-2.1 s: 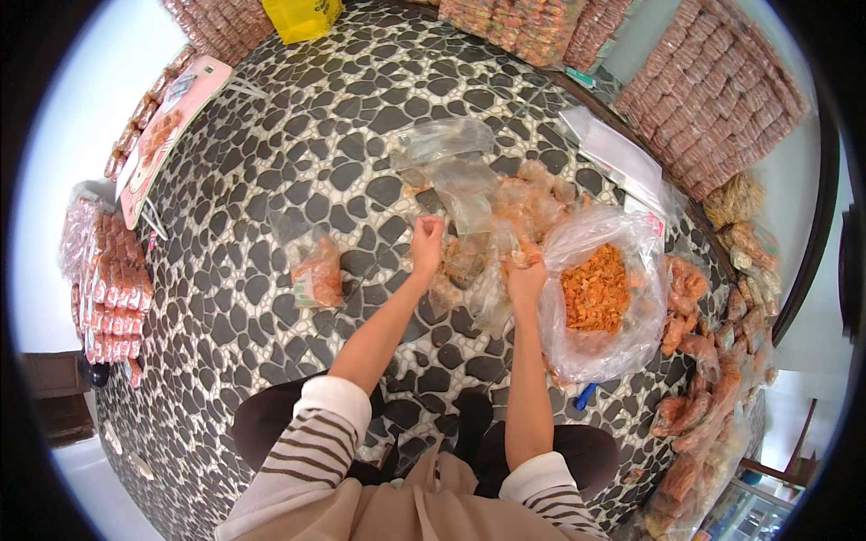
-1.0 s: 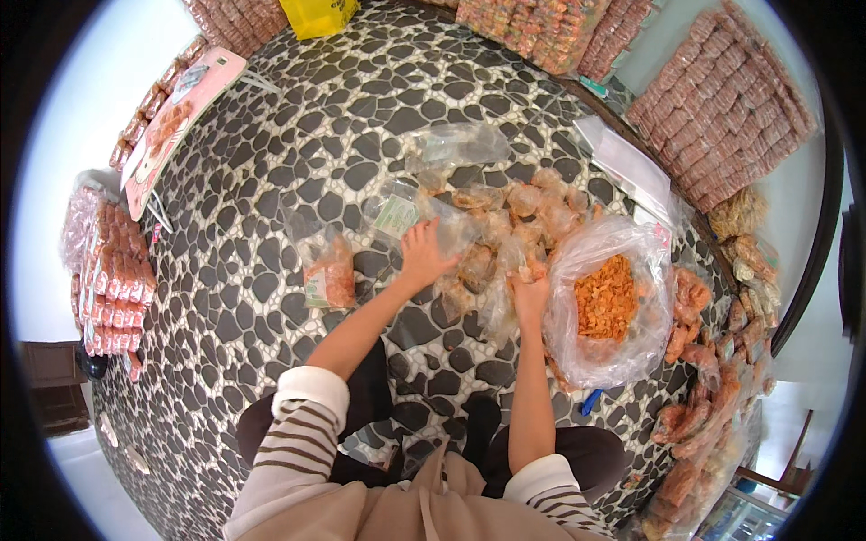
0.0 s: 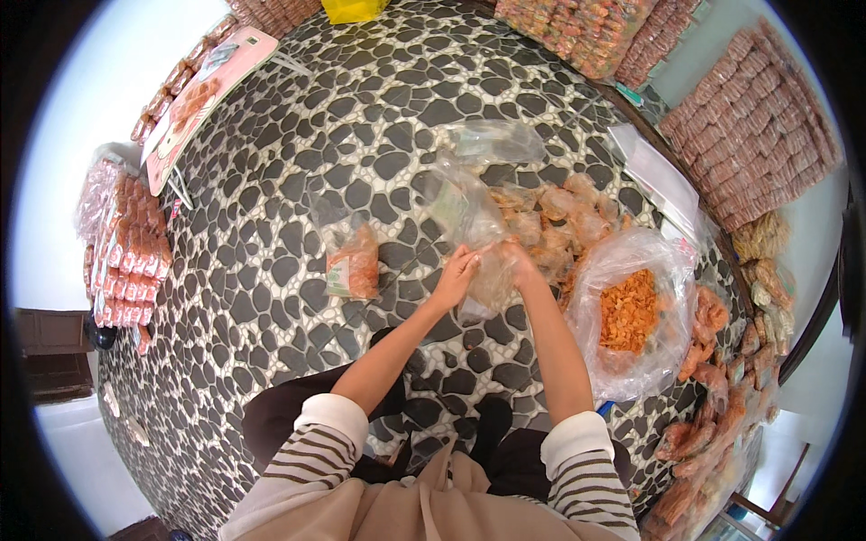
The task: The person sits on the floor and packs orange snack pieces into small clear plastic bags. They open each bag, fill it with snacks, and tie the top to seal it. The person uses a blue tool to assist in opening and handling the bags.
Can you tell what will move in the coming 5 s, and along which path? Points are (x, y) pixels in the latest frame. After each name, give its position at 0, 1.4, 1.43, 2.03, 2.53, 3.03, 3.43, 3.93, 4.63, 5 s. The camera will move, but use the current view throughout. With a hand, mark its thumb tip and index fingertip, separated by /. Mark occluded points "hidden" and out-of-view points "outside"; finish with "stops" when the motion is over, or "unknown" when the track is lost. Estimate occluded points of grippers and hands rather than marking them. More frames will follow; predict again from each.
clear plastic bag with green label: (464, 216) (465, 183) (463, 186) (443, 193) (443, 193) (443, 193) (437, 194) (472, 201) (430, 209) (472, 209)
bunch of small clear snack packets: (564, 212) (564, 212) (564, 212) (549, 217) (520, 223) (540, 229) (551, 222) (488, 197) (474, 210) (480, 209)
left hand: (478, 259)/(487, 248) (452, 182)/(446, 158) (472, 180)/(466, 154) (546, 243)/(536, 193) (529, 242)/(513, 207) (491, 242)/(488, 218) (492, 190)/(478, 177) (467, 188)/(484, 195) (468, 217)/(490, 222) (467, 209)/(487, 210)
right hand: (490, 243)/(482, 235) (570, 193)/(593, 177) (575, 188)/(601, 172) (544, 190)/(557, 188) (510, 222)/(522, 210) (548, 229)/(558, 218) (560, 221)/(570, 216) (496, 214)/(497, 199) (479, 217)/(475, 216) (487, 236)/(486, 211)

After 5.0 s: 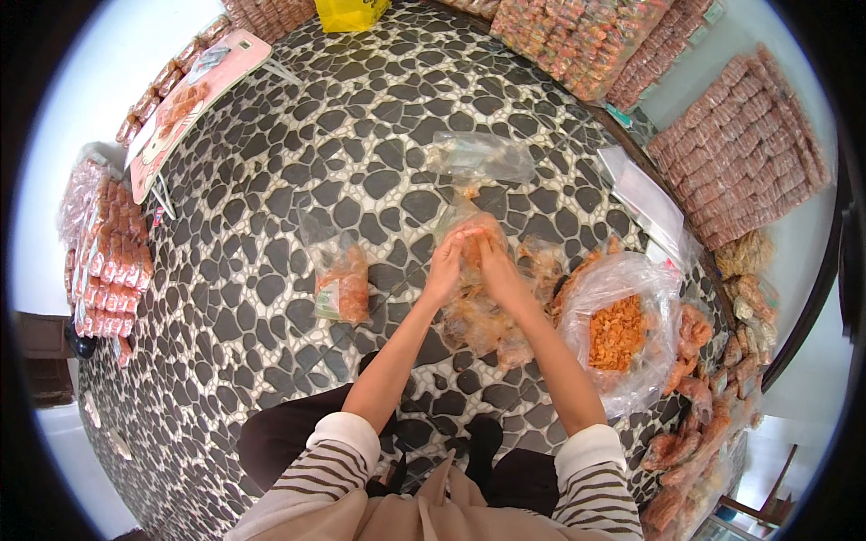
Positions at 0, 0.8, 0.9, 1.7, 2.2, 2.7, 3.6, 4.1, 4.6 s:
clear plastic bag with green label: (464, 233) (434, 196) (432, 205) (435, 218) (435, 218) (435, 218) (442, 223) (466, 243) (463, 244)
bunch of small clear snack packets: (480, 322) (480, 322) (480, 322) (493, 306) (496, 301) (509, 316) (470, 299) (490, 257) hidden
left hand: (462, 234)/(481, 234) (427, 213)/(445, 221) (423, 217)/(436, 223) (484, 318)/(485, 291) (492, 324)/(487, 293) (457, 331)/(456, 321) (458, 251)/(458, 244) (470, 272)/(477, 273) (472, 249)/(485, 252)
right hand: (480, 261)/(479, 234) (473, 249)/(472, 233) (510, 266)/(515, 250) (473, 307)/(505, 306) (498, 291)/(506, 286) (510, 312)/(512, 307) (469, 291)/(466, 289) (482, 244)/(479, 244) (467, 267)/(466, 261)

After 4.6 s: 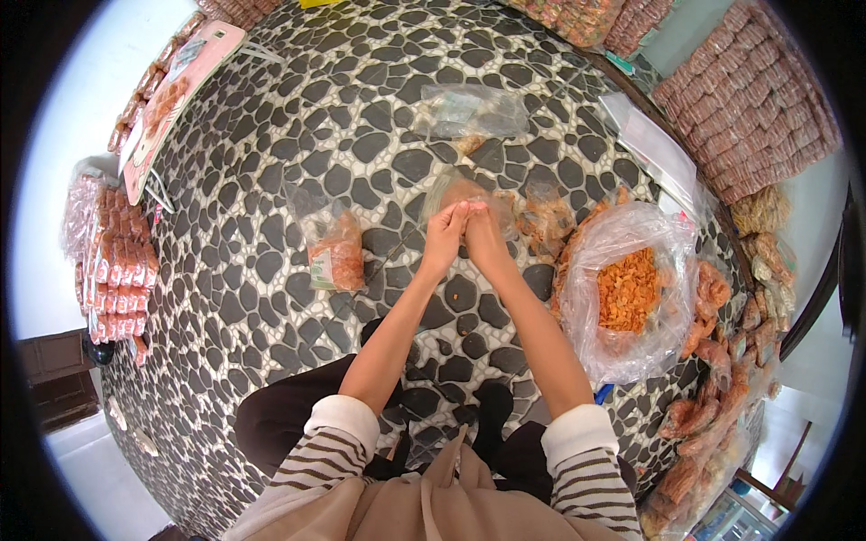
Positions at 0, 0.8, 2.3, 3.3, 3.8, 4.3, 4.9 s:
clear plastic bag with green label: (456, 200) (425, 210) (406, 201) (406, 201) (404, 212) (427, 239) (453, 259)
bunch of small clear snack packets: (544, 220) (544, 220) (542, 222) (519, 232) (513, 244) (442, 271) (448, 257)
left hand: (463, 204)/(479, 207) (453, 216)/(457, 218) (472, 151)/(452, 147) (510, 232)/(506, 224) (436, 254)/(423, 231) (424, 239)/(426, 232) (421, 252)/(435, 244)
right hand: (463, 224)/(463, 218) (451, 229)/(448, 225) (535, 235)/(552, 215) (508, 244)/(527, 219) (501, 245)/(510, 237) (431, 256)/(427, 250) (436, 239)/(432, 237)

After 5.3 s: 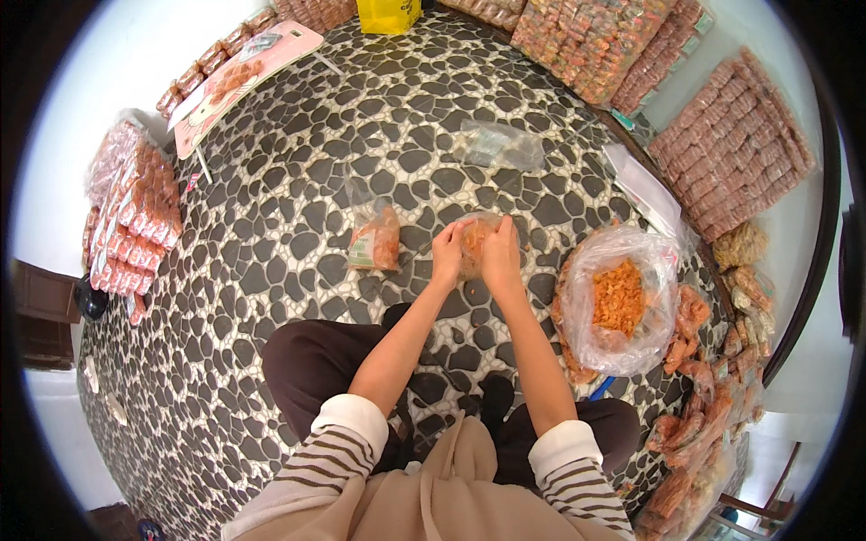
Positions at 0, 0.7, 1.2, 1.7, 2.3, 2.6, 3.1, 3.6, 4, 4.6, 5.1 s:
clear plastic bag with green label: (475, 243) (446, 244) (452, 245) (452, 245) (452, 245) (449, 246) (445, 246) (438, 251) (417, 243) (462, 242) (473, 246)
small labeled bag of orange snacks: (374, 237) (374, 237) (374, 237) (381, 235) (391, 247) (433, 256) (557, 258) (485, 255) (481, 238) (495, 233) (471, 240)
left hand: (461, 222)/(472, 220) (496, 245)/(494, 233) (439, 282)/(440, 270) (384, 239)/(350, 221) (388, 242)/(388, 230) (443, 237)/(443, 233) (500, 250)/(486, 238) (450, 237)/(457, 237) (452, 245)/(458, 244) (467, 249)/(467, 247) (442, 239)/(443, 240)
right hand: (487, 243)/(490, 227) (512, 270)/(501, 249) (480, 268)/(472, 261) (407, 253)/(408, 226) (402, 256)/(386, 211) (433, 256)/(443, 215) (555, 268)/(568, 242) (489, 259)/(486, 248) (470, 241)/(481, 239) (481, 242)/(512, 224) (477, 266)/(466, 241)

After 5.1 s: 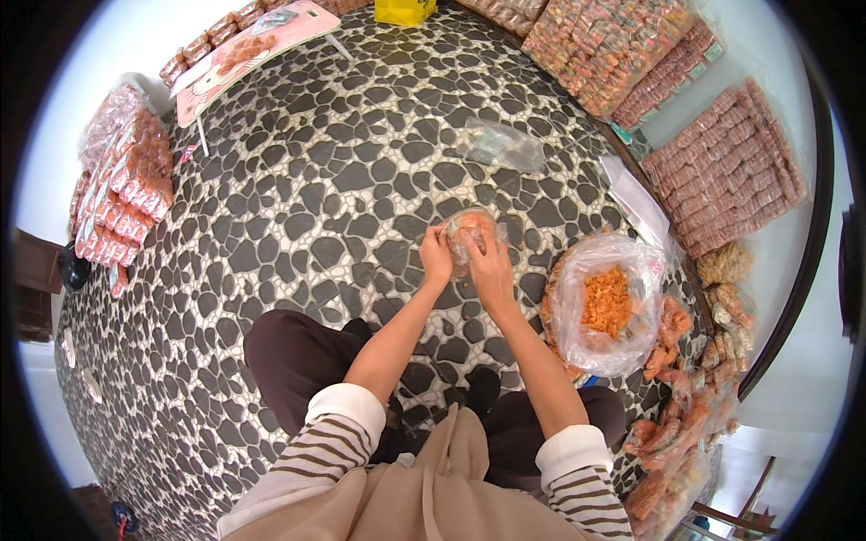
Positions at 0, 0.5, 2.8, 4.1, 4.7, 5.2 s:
clear plastic bag with green label: (471, 239) (457, 234) (464, 216) stops
left hand: (442, 230)/(442, 231) (441, 228)/(450, 232) (443, 261)/(443, 257) (599, 404)/(601, 404) (621, 451)/(633, 433) (660, 438)/(656, 438)
right hand: (475, 259)/(468, 233) (455, 254)/(453, 241) (459, 238)/(453, 227) (610, 428)/(613, 418) (634, 468)/(639, 484) (670, 467)/(668, 463)

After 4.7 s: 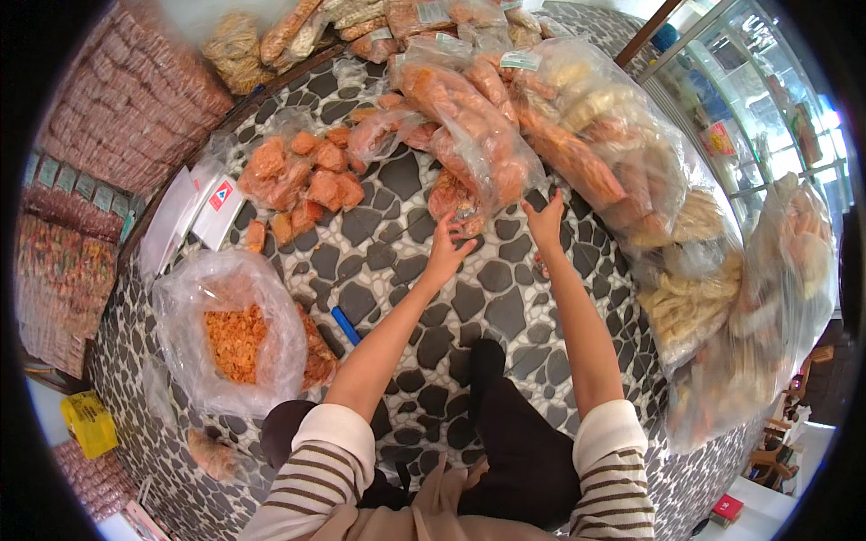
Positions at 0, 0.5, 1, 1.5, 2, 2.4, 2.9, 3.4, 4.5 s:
large clear bag for orange snack packets: (476, 135) (474, 135) (392, 145) (392, 309) (423, 274) (415, 292) (410, 309) (406, 312) (422, 285)
left hand: (477, 242)/(453, 213) (461, 177)/(466, 174) (328, 187)/(331, 169) (324, 251)/(331, 243) (410, 327)/(385, 314) (381, 314)/(383, 320) (393, 300)/(378, 278) (379, 361)/(349, 348) (363, 219)/(357, 237)
right hand: (521, 201)/(556, 185) (527, 149)/(521, 149) (460, 72)/(445, 84) (430, 178)/(417, 178) (438, 296)/(467, 276) (429, 303)/(454, 283) (423, 312)/(418, 276) (412, 363)/(445, 335) (470, 216)/(482, 217)

